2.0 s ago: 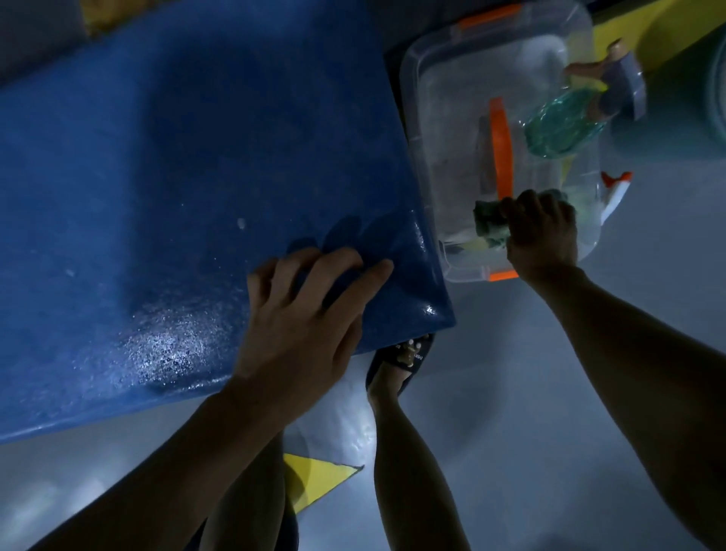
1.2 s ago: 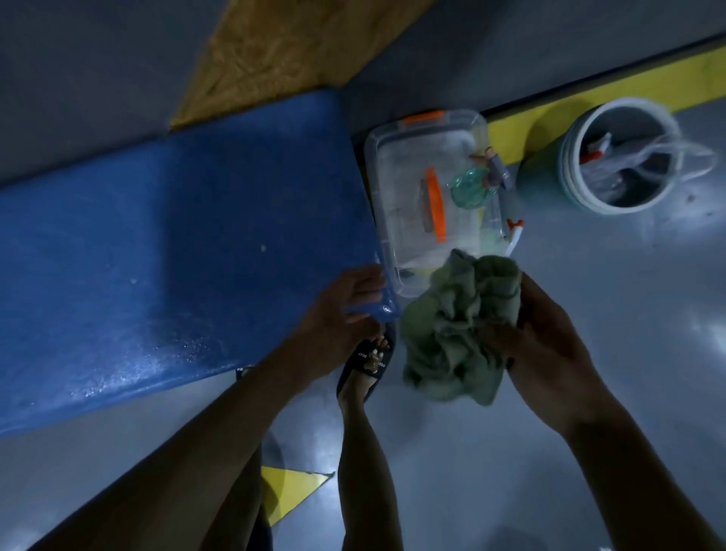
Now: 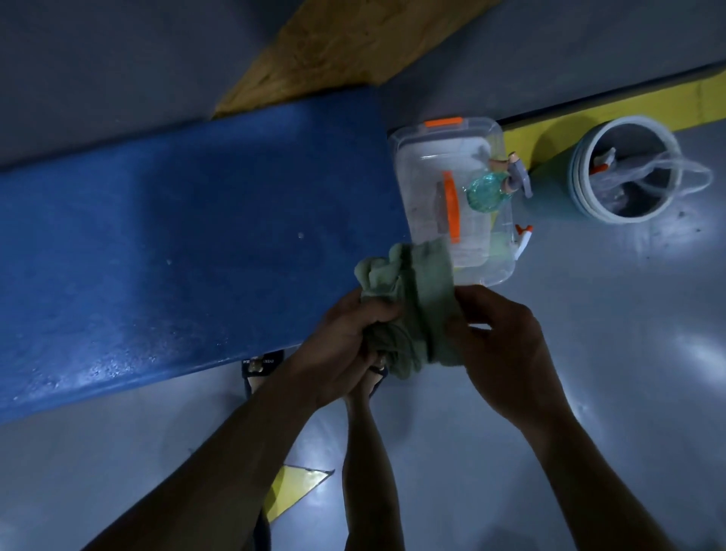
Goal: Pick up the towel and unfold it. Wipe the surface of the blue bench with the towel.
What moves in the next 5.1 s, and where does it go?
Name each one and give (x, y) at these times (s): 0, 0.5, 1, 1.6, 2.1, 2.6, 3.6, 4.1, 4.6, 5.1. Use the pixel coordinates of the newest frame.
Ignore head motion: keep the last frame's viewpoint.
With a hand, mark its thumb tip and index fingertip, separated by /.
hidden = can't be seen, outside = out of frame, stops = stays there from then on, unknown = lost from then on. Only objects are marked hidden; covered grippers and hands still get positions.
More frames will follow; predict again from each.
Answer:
green towel: (413, 307) (402, 323) (400, 324) (409, 320) (381, 332) (421, 316) (426, 273) (415, 281) (319, 296) (290, 304)
left hand: (398, 306)/(415, 289) (393, 334)/(372, 214) (398, 311)/(415, 285) (375, 318)/(391, 316) (393, 330)/(394, 306) (432, 371)/(422, 326) (235, 341)/(228, 295) (243, 349)/(224, 292) (228, 347)/(216, 292) (225, 349)/(217, 292)
right hand: (449, 309)/(435, 295) (437, 313)/(409, 305) (426, 317)/(386, 309) (465, 307)/(447, 305) (407, 323)/(409, 253) (410, 321)/(412, 318) (425, 260)/(436, 273) (415, 280)/(424, 268) (336, 317)/(333, 281) (295, 328)/(304, 295)

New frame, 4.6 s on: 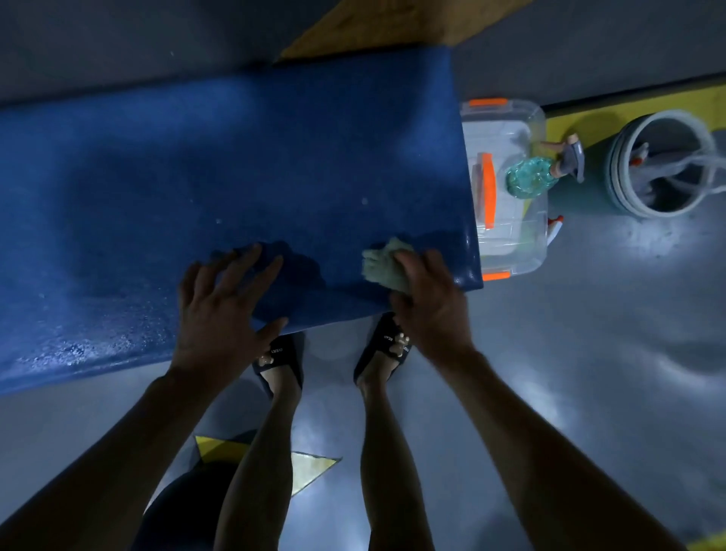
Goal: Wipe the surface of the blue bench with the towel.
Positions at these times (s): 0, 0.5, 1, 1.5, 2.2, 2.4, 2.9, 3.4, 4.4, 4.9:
green towel: (388, 267) (358, 274) (430, 253) (458, 252) (452, 225) (337, 254) (380, 199) (467, 183) (327, 177) (439, 116)
left hand: (282, 318)/(271, 259) (275, 321)/(271, 259) (274, 325)/(270, 258) (276, 323)/(269, 257) (270, 299)/(267, 226) (266, 302)/(266, 227) (268, 300)/(269, 227) (270, 300)/(270, 230) (266, 272)/(264, 188) (266, 271)/(263, 194)
right hand: (398, 291)/(398, 253) (353, 301)/(366, 266) (415, 281)/(439, 252) (456, 269)/(470, 243) (442, 242)/(462, 226) (336, 275)/(344, 238) (378, 220)/(393, 193) (462, 197)/(481, 178) (329, 201)/(328, 162) (427, 140)/(456, 105)

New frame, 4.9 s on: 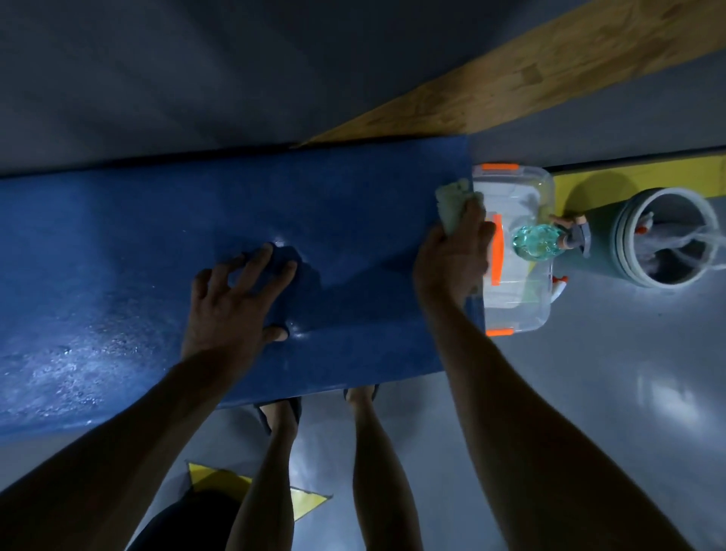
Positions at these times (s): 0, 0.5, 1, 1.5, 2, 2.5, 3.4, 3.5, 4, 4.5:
green towel: (456, 206) (483, 214) (322, 229) (297, 200) (464, 164) (434, 153) (328, 154) (250, 163) (324, 157) (252, 165)
left hand: (279, 338)/(283, 267) (278, 339)/(281, 267) (278, 339)/(281, 267) (280, 340)/(282, 267) (278, 342)/(281, 268) (279, 343)/(281, 267) (240, 332)/(235, 263) (213, 331)/(201, 257) (190, 325)/(159, 246) (188, 324)/(159, 246)
right hand: (443, 227)/(473, 197) (488, 211)/(496, 204) (342, 243)/(328, 221) (313, 223)/(299, 192) (473, 158)/(483, 157) (442, 155)/(444, 137) (330, 168)/(342, 146) (248, 181)/(257, 161) (328, 176)/(339, 150) (261, 179)/(258, 149)

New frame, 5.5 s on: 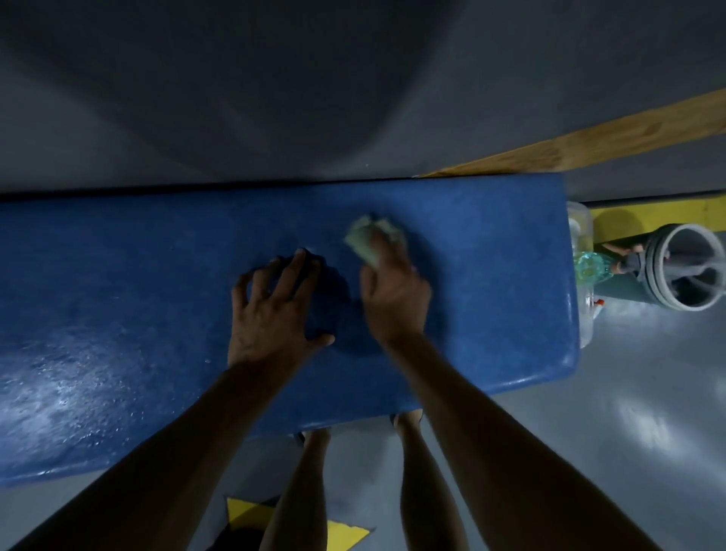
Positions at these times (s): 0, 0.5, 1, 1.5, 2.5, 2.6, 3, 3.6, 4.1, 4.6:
green towel: (372, 240) (455, 237) (510, 244) (466, 290) (403, 369) (381, 391) (540, 335) (523, 341) (336, 396) (361, 371)
left hand: (328, 340)/(308, 262) (331, 339)/(311, 262) (332, 341)/(311, 264) (332, 339)/(313, 265) (312, 396)/(316, 346) (317, 397)/(319, 343) (315, 395)/(317, 345) (303, 391)/(313, 349) (247, 417)/(254, 368) (191, 429)/(199, 381)
right hand: (369, 265)/(376, 231) (442, 261)/(461, 229) (509, 266)/(521, 234) (475, 320)/(470, 278) (395, 404)/(405, 355) (388, 422)/(381, 373) (535, 362)/(554, 325) (523, 362)/(535, 325) (354, 426)/(337, 378) (347, 398)/(367, 358)

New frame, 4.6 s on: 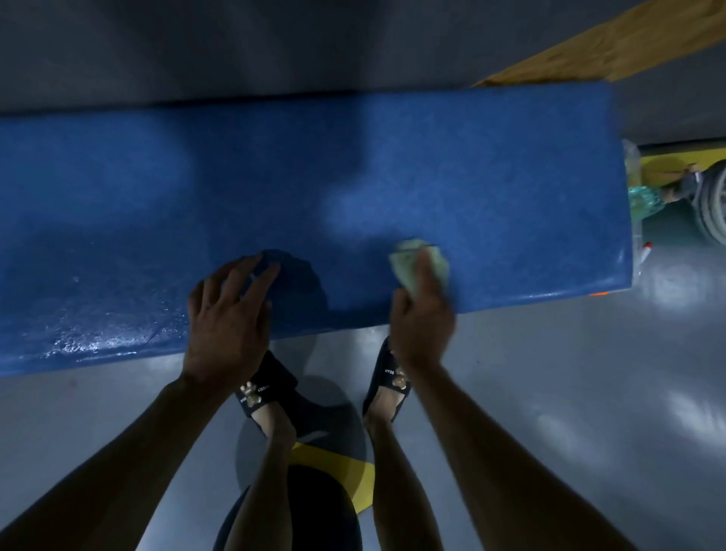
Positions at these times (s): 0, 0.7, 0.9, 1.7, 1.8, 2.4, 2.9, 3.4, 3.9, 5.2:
green towel: (416, 266) (322, 284) (280, 302) (250, 303) (279, 306) (266, 250) (333, 229) (416, 187) (371, 162) (372, 102)
left hand: (266, 305)/(270, 267) (216, 313)/(229, 269) (207, 308)/(229, 267) (201, 302)/(230, 265) (203, 307)/(230, 266) (214, 306)/(227, 263) (213, 302)/(228, 263) (217, 299)/(225, 258) (218, 259)/(212, 193) (221, 259)/(213, 199)
right hand: (404, 291)/(422, 254) (310, 310)/(325, 267) (283, 328)/(281, 279) (245, 327)/(250, 279) (288, 326)/(277, 278) (256, 275)/(267, 229) (314, 253)/(343, 209) (409, 214)/(431, 167) (387, 188)/(376, 141) (385, 118)/(385, 80)

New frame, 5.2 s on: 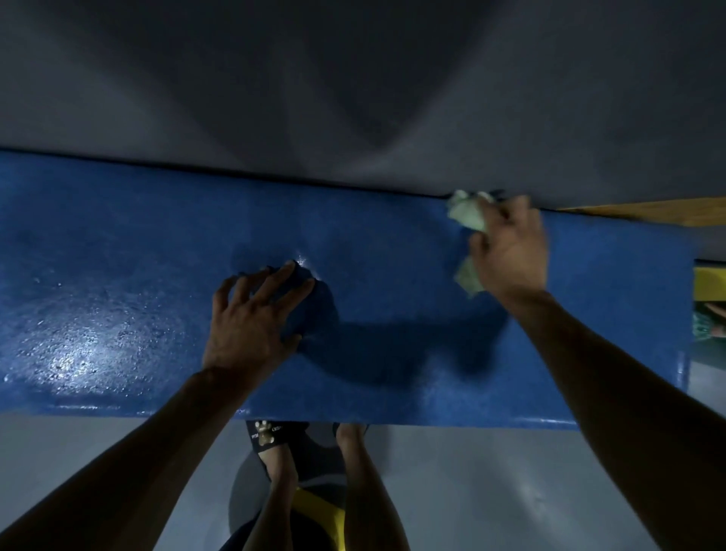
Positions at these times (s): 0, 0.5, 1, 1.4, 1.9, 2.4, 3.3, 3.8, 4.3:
green towel: (471, 216) (363, 209) (521, 222) (363, 217) (456, 207) (288, 200) (387, 223) (298, 242) (234, 294)
left hand: (300, 339)/(305, 282) (298, 343)/(305, 283) (297, 343)/(305, 282) (296, 343)/(304, 281) (208, 314)/(211, 240) (187, 306)/(191, 234) (186, 313)/(188, 240) (188, 313)/(190, 243) (194, 312)/(194, 243)
right hand: (482, 236)/(487, 199) (361, 234)/(373, 201) (516, 248)/(540, 212) (382, 255)/(376, 204) (445, 231)/(463, 212) (301, 256)/(302, 198) (367, 264)/(401, 228) (309, 299)/(310, 237) (252, 344)/(244, 286)

